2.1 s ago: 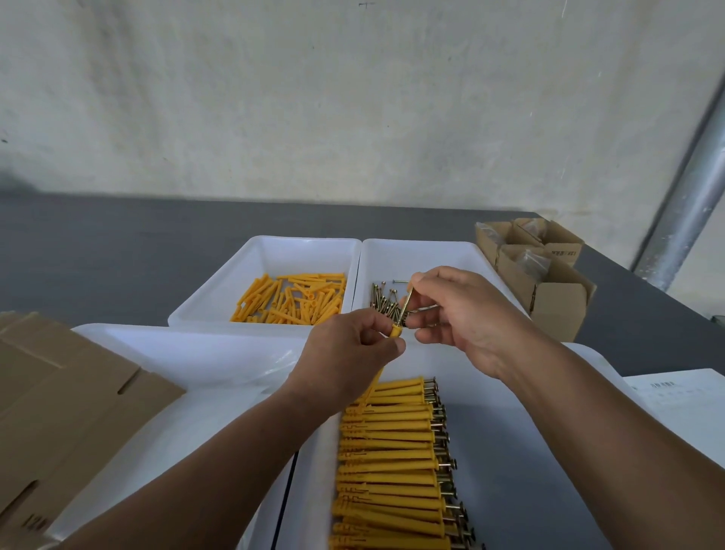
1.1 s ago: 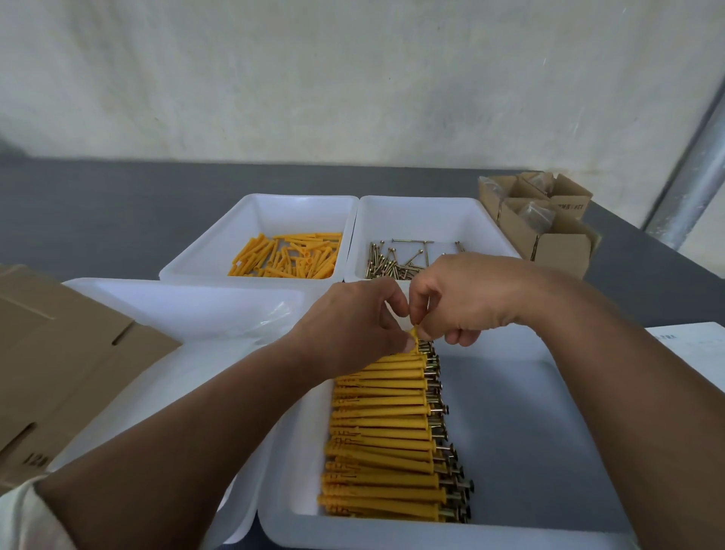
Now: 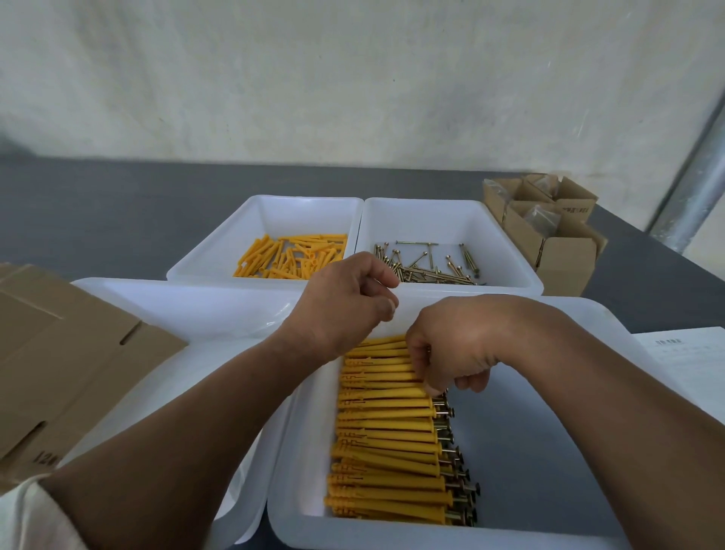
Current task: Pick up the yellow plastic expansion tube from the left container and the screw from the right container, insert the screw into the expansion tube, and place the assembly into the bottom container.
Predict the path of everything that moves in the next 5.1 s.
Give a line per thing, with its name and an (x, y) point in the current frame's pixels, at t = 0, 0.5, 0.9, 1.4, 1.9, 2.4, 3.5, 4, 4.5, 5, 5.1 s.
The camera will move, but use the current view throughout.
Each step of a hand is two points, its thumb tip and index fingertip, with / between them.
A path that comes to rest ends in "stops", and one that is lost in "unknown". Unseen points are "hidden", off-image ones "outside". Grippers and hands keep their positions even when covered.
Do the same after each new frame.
yellow expansion tube: (384, 394) (385, 376) hidden hidden hidden hidden hidden hidden hidden hidden hidden
metal screw: (437, 392) (438, 376) hidden hidden hidden hidden hidden hidden hidden hidden hidden
yellow expansion tube: hidden hidden hidden hidden hidden hidden (305, 195) (338, 259) (326, 263) stops
metal screw: hidden hidden hidden hidden hidden hidden hidden hidden (429, 240) (398, 247) (395, 248)
left hand: (386, 306)/(397, 286) (374, 289)/(380, 271) (370, 283)/(376, 268) (284, 253)/(297, 250) (293, 267)/(307, 269) (295, 260)/(300, 262) (309, 205)/(310, 200) (314, 242)/(316, 240) (309, 254)/(312, 251) (303, 257)/(307, 254) (304, 257)/(308, 254)
right hand: (424, 388)/(426, 377) (416, 268)/(439, 294) (407, 266)/(420, 272) (403, 273)/(406, 283) (403, 275)/(411, 290) (408, 277)/(421, 286) (418, 265)/(433, 280) (429, 269)/(424, 287) (447, 228)/(431, 230) (428, 235)/(413, 233) (425, 237)/(410, 235)

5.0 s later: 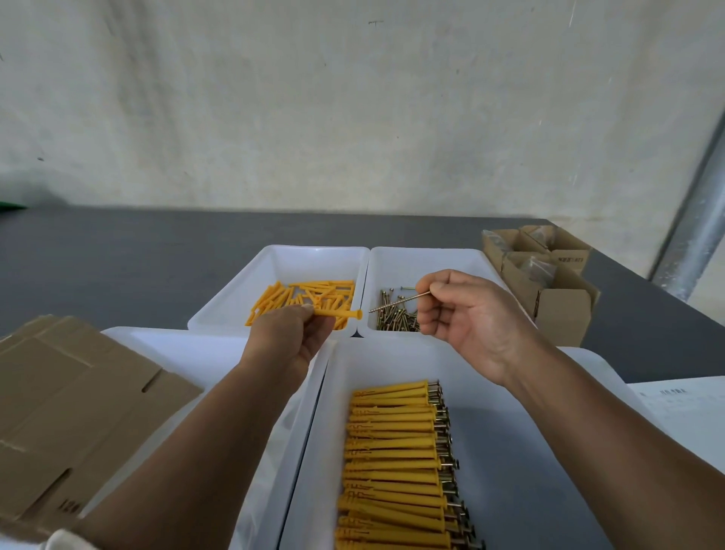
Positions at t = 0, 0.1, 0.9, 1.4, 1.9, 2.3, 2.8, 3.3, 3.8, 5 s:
yellow expansion tube: (333, 313) (335, 313) (350, 324) (382, 357) (385, 360) (386, 360) (386, 361) (385, 362) (382, 354) (355, 322)
metal screw: (401, 302) (398, 303) (407, 287) (448, 277) hidden hidden hidden hidden hidden hidden
metal screw: hidden hidden hidden hidden hidden hidden hidden hidden (407, 303) (418, 365)
left hand: (314, 309)/(317, 306) (315, 308)/(318, 305) (328, 305)/(327, 298) (372, 320)/(372, 313) (379, 322)/(378, 314) (381, 324)/(379, 315) (380, 323)/(378, 315) (377, 323)/(376, 315) (369, 319)/(371, 312) (330, 303)/(332, 301)
right hand: (429, 291)/(414, 290) (426, 293)/(411, 292) (434, 292)/(420, 287) (460, 284)/(449, 279) (460, 302)/(463, 303) (453, 300)/(452, 306) (412, 320)/(415, 319) (399, 332)/(396, 333) (408, 270)/(408, 273) (400, 353)/(384, 360)

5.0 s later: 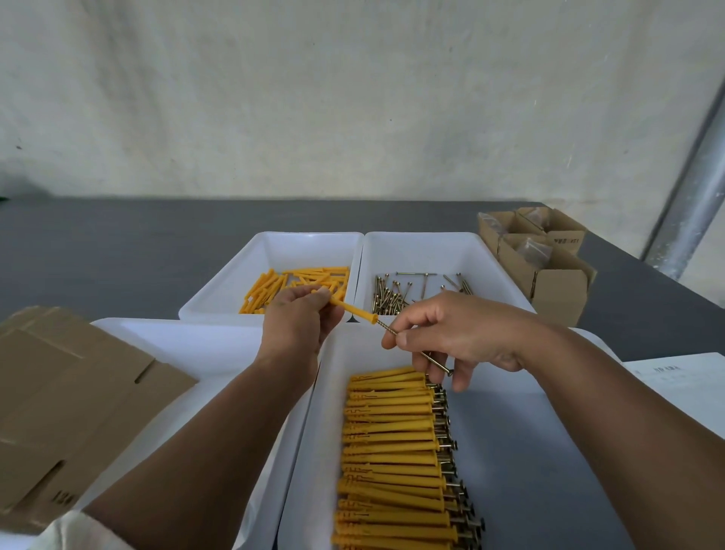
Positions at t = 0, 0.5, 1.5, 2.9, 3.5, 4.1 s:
yellow expansion tube: (350, 307) (357, 311) (375, 326) (391, 472) (390, 460) hidden
metal screw: (416, 349) (421, 354) (421, 354) (449, 473) (445, 461) hidden
left hand: (325, 289)/(326, 287) (331, 288)/(333, 290) (359, 297)/(356, 299) (355, 301)/(355, 300) stops
right hand: (396, 337)/(381, 345) (394, 339)/(384, 342) (400, 340)/(399, 347) (407, 467)/(409, 465) (399, 308)/(401, 319) (422, 304)/(434, 305)

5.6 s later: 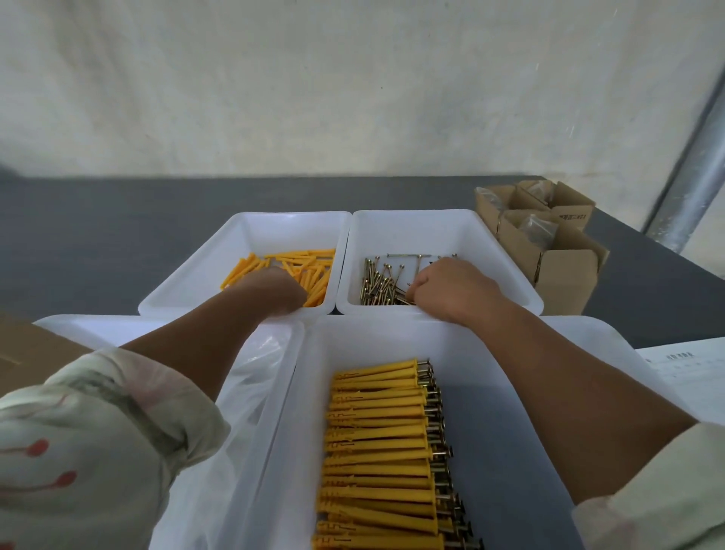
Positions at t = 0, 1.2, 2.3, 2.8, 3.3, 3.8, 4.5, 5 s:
yellow expansion tube: hidden (360, 306) (398, 318) (400, 319) (394, 311) (401, 326) (378, 380) (379, 379)
metal screw: hidden (446, 248) (438, 259) (426, 263) (411, 284) (418, 303) (426, 371) hidden
left hand: (291, 292)/(281, 296) (358, 295)/(381, 293) (390, 331)/(404, 328) (391, 336)/(403, 331) (388, 330)/(395, 324) (392, 342)/(399, 336) (388, 328)/(393, 316) (386, 330)/(395, 318)
right hand: (423, 287)/(409, 294) (440, 274)/(414, 265) (429, 265)/(444, 221) (419, 274)/(423, 231) (412, 263)/(406, 275) (417, 307)/(391, 308) (423, 378)/(414, 384) (417, 379)/(419, 384)

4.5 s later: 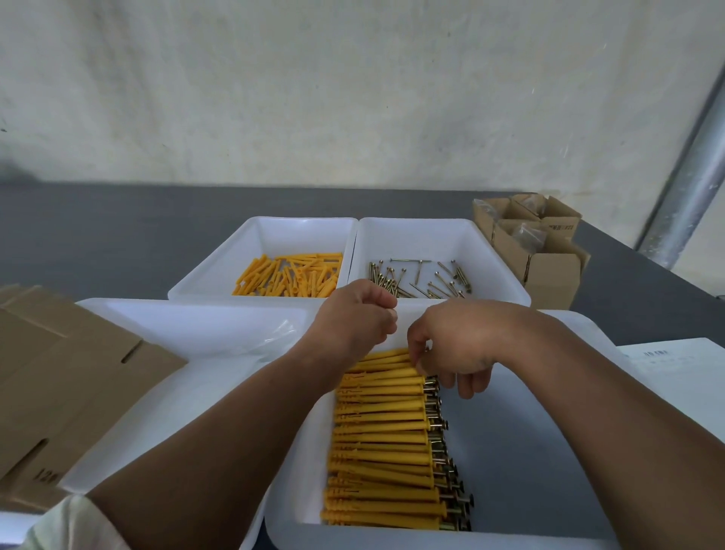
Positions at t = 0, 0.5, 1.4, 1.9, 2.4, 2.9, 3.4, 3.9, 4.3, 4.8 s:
left hand: (392, 315)/(398, 304) (391, 317)/(399, 306) (395, 322)/(402, 311) (386, 314)/(394, 301) (385, 311)/(396, 300) (366, 267)/(384, 261) (298, 290)/(297, 286) (302, 298)/(297, 310) (298, 288)/(294, 298) (295, 282)/(300, 272)
right hand: (423, 360)/(415, 366) (418, 361)/(420, 365) (419, 388)/(404, 394) (404, 329)/(402, 341) (416, 284)/(425, 299) (427, 288)/(423, 294) (422, 290)/(422, 303) (420, 291)/(425, 306) (416, 289)/(420, 301) (413, 292)/(419, 298)

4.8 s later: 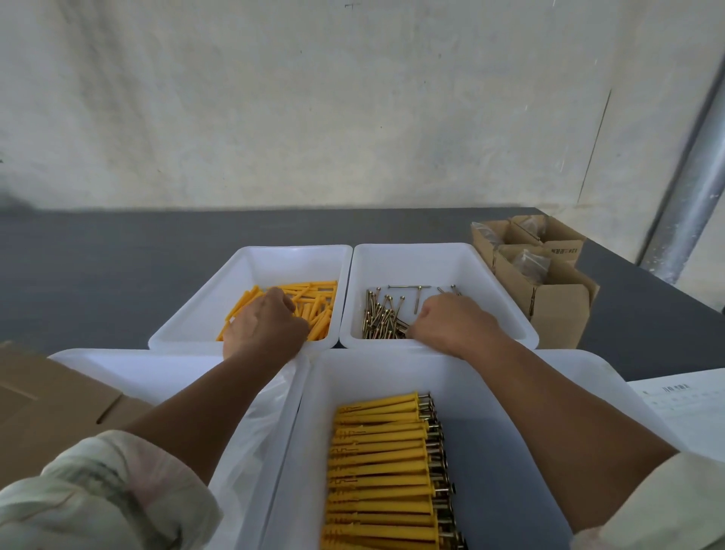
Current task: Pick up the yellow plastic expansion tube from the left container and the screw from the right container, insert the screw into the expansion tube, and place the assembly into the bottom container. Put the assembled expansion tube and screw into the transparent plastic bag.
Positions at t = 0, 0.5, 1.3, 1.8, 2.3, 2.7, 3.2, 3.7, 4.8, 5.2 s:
yellow expansion tube: hidden (283, 292) (361, 381) (346, 381) (352, 373) (376, 337) (376, 344) (378, 398) (371, 407) (372, 405)
metal screw: hidden (423, 316) (401, 302) (404, 300) (393, 312) (383, 325) (388, 337) (427, 392) hidden hidden
left hand: (287, 321)/(292, 309) (286, 300)/(295, 283) (371, 329)/(371, 332) (373, 335)/(386, 330) (379, 336)/(385, 330) (379, 335)/(372, 327) (375, 352)/(370, 332) (343, 327)/(335, 320) (263, 441)/(241, 432) (233, 368)/(246, 374)
right hand: (412, 328)/(419, 333) (433, 302)/(419, 299) (426, 261)/(416, 255) (427, 257)/(419, 251) (408, 282)/(400, 273) (387, 309)/(377, 310) (380, 339)/(354, 343) (427, 381)/(412, 388) (404, 410)/(411, 414) (405, 407)/(411, 410)

